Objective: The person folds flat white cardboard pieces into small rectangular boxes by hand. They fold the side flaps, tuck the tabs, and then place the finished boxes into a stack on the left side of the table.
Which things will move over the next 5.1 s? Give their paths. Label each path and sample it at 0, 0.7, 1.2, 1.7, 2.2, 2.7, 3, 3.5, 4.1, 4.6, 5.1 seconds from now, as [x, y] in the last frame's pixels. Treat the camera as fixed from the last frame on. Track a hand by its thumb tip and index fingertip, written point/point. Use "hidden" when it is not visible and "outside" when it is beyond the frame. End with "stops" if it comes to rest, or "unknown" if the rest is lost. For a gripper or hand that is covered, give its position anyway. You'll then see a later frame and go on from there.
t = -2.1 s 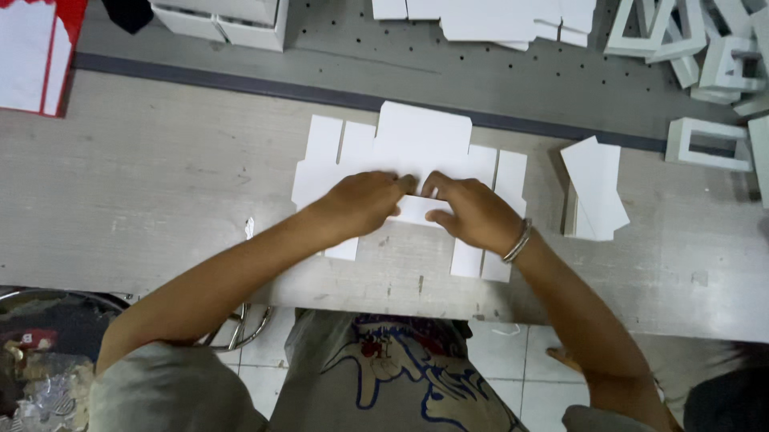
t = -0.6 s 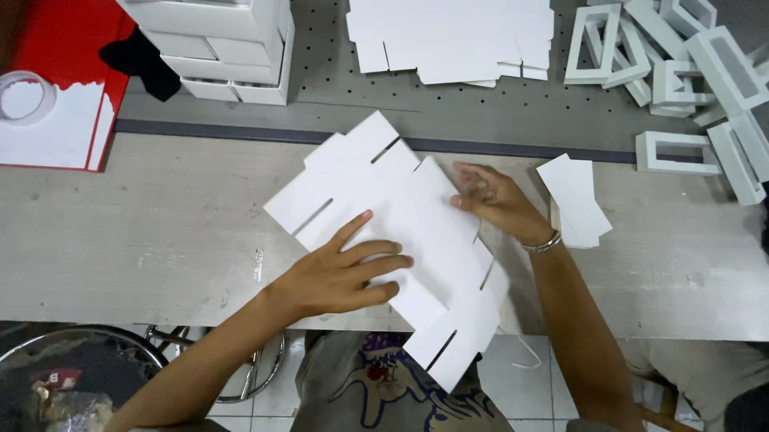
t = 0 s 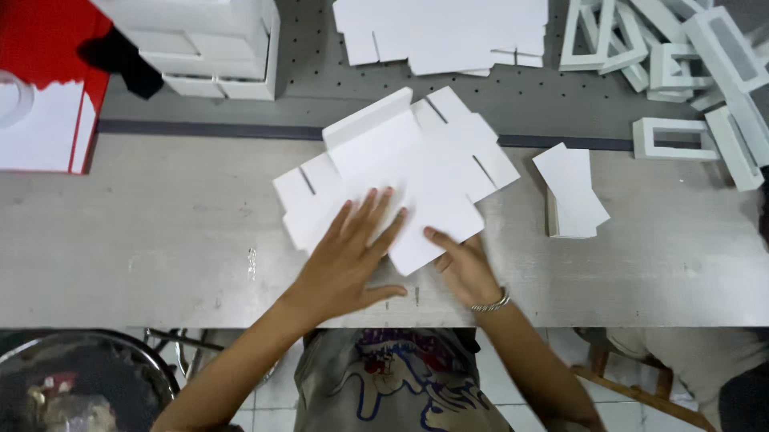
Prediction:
white cardboard box blank: [394, 182] [398, 218] [396, 213] [393, 204] [392, 208] [394, 199] stops
left hand: [409, 296]/[410, 213] [362, 280]/[386, 259] [375, 230]/[364, 186] [397, 263]/[393, 209] [402, 312]/[391, 211] [372, 245]/[376, 238] [363, 260]/[377, 258] [373, 241]/[388, 210] [399, 309]/[392, 231] [386, 247]/[389, 220] [382, 220]/[388, 209]
right hand: [419, 221]/[432, 210] [456, 259]/[426, 237] [433, 234]/[448, 199] [422, 243]/[419, 220] [393, 275]/[393, 218] [434, 242]/[430, 233] [433, 270]/[414, 253] [420, 237]/[422, 209] [387, 289]/[394, 240] [412, 255]/[408, 224] [424, 229]/[416, 218]

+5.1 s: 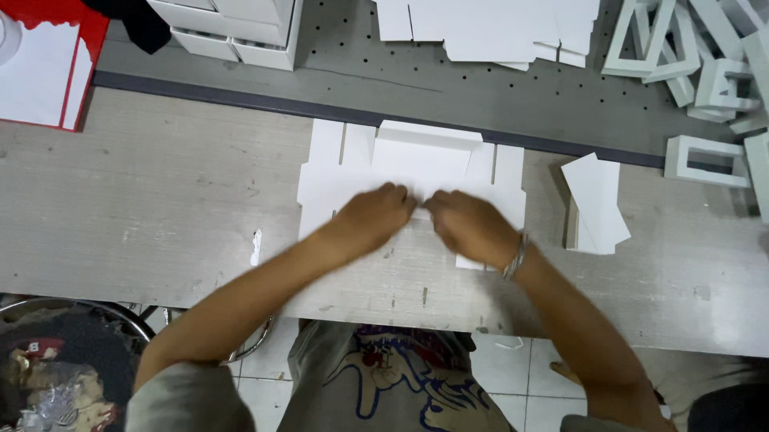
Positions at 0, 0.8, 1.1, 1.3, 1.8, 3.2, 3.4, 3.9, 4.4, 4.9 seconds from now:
white cardboard box blank: [413, 192] [413, 190] [414, 192] [415, 210] [443, 163] [415, 204] [421, 196] [427, 194] [420, 192] [419, 192]
left hand: [399, 217]/[405, 206] [412, 238]/[423, 172] [416, 223]/[423, 176] [404, 244]/[427, 219] [384, 300]/[378, 241] [380, 295]/[396, 263] [390, 264]/[394, 256] [376, 213]/[372, 166] [405, 298]/[411, 235] [392, 224]/[401, 162]
right hand: [442, 231]/[434, 219] [402, 261]/[424, 179] [411, 263]/[420, 181] [487, 193]/[532, 156] [526, 176]/[539, 172] [446, 301]/[428, 257] [455, 304]/[440, 253] [450, 229]/[509, 185] [429, 275]/[425, 236] [434, 227]/[458, 167]

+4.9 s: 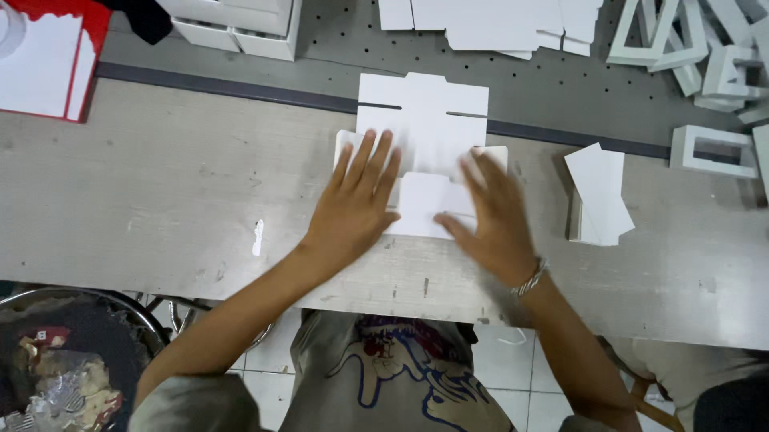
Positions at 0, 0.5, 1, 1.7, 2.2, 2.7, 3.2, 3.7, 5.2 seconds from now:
white cardboard box blank: [419, 182] [421, 154] [424, 141] [425, 138] [425, 145] [424, 146] [420, 153] [451, 199] [447, 200]
left hand: [392, 215]/[400, 152] [384, 259]/[396, 239] [390, 207]/[402, 181] [410, 269]/[410, 207] [414, 217]/[410, 197] [408, 189]/[425, 158] [426, 225]/[423, 146] [387, 238]/[400, 223] [366, 219]/[376, 215]
right hand: [435, 218]/[458, 157] [442, 262]/[428, 241] [435, 211]/[452, 180] [399, 264]/[408, 212] [433, 209]/[425, 199] [425, 195]/[427, 183] [375, 244]/[387, 180] [421, 244]/[413, 230] [402, 232]/[391, 214]

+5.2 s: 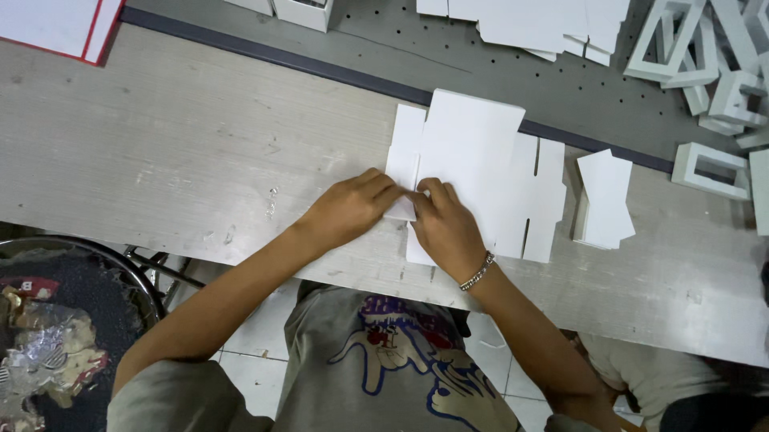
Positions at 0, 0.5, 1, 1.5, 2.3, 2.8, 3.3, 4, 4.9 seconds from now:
white cardboard box blank: [469, 186] [467, 184] [464, 184] [469, 192] [405, 142] [395, 178] [397, 177] [392, 177] [422, 125]
left hand: [387, 197]/[397, 194] [398, 186]/[402, 156] [403, 184]/[398, 132] [403, 204]/[394, 172] [419, 203]/[441, 155] [427, 228]/[448, 209] [433, 218]/[448, 210] [448, 201]/[456, 179] [361, 116]/[338, 104]
right hand: [419, 215]/[411, 196] [409, 185]/[424, 188] [404, 187]/[406, 163] [416, 189]/[423, 135] [469, 155]/[480, 125] [457, 254]/[453, 212] [475, 224]/[461, 212] [458, 202]/[474, 175] [457, 222]/[529, 145]

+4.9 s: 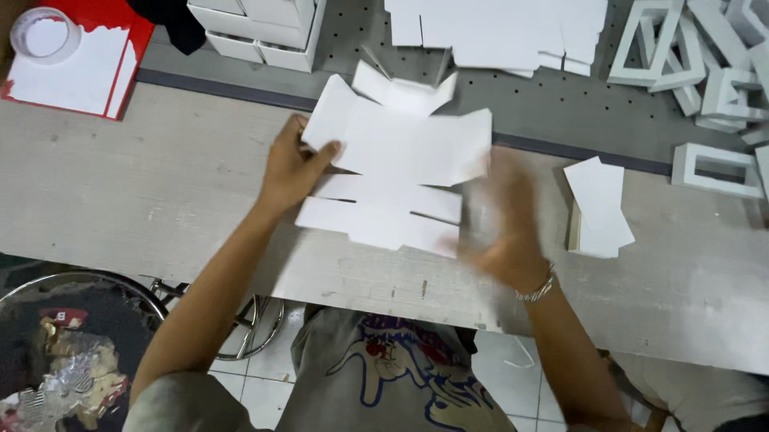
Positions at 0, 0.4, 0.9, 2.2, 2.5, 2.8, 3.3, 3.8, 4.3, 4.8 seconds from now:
white cardboard box blank: [396, 146] [409, 161] [410, 208] [411, 194] [415, 197] [420, 163] [427, 159] [427, 155] [425, 159] [420, 166]
left hand: [337, 144]/[316, 135] [367, 209]/[340, 155] [392, 318]/[404, 286] [388, 283]/[398, 225] [386, 220]/[389, 180] [377, 246]/[392, 241] [398, 218]/[409, 203] [407, 267]/[415, 220] [405, 217]/[408, 206] [407, 194]/[422, 159]
right hand: [431, 236]/[485, 157] [409, 288]/[407, 230] [419, 319]/[408, 276] [399, 283]/[389, 241] [436, 224]/[447, 181] [436, 269]/[426, 246] [428, 220]/[438, 204] [407, 267]/[413, 219] [428, 221]/[424, 210] [428, 199]/[433, 162]

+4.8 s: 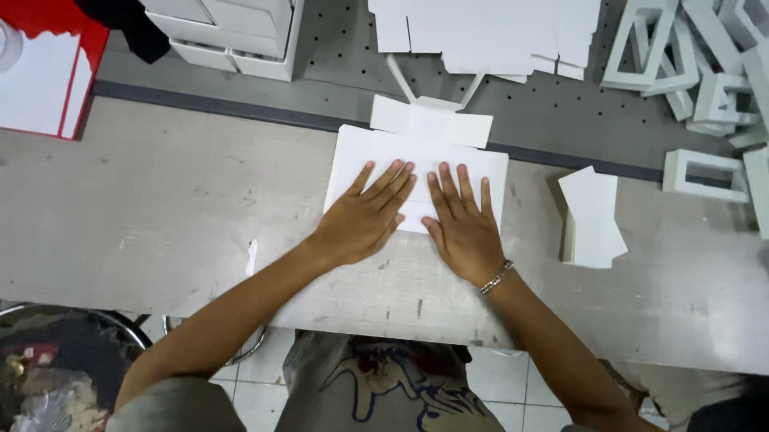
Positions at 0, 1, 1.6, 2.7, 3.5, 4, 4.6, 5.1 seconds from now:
white cardboard box blank: [417, 182] [441, 210] [413, 235] [427, 229] [438, 256] [438, 248] [435, 242] [441, 244]
left hand: [404, 214]/[419, 177] [392, 249]/[395, 240] [312, 251]/[318, 243] [351, 288]/[365, 252] [371, 340]/[382, 300] [361, 274]/[374, 279] [356, 268]/[364, 260] [369, 246]/[356, 246]
right hand: [425, 216]/[430, 176] [442, 272]/[428, 241] [404, 272]/[404, 230] [370, 297]/[381, 269] [399, 263]/[398, 241] [394, 277]/[386, 257] [377, 305]/[375, 260] [382, 249]/[395, 248]

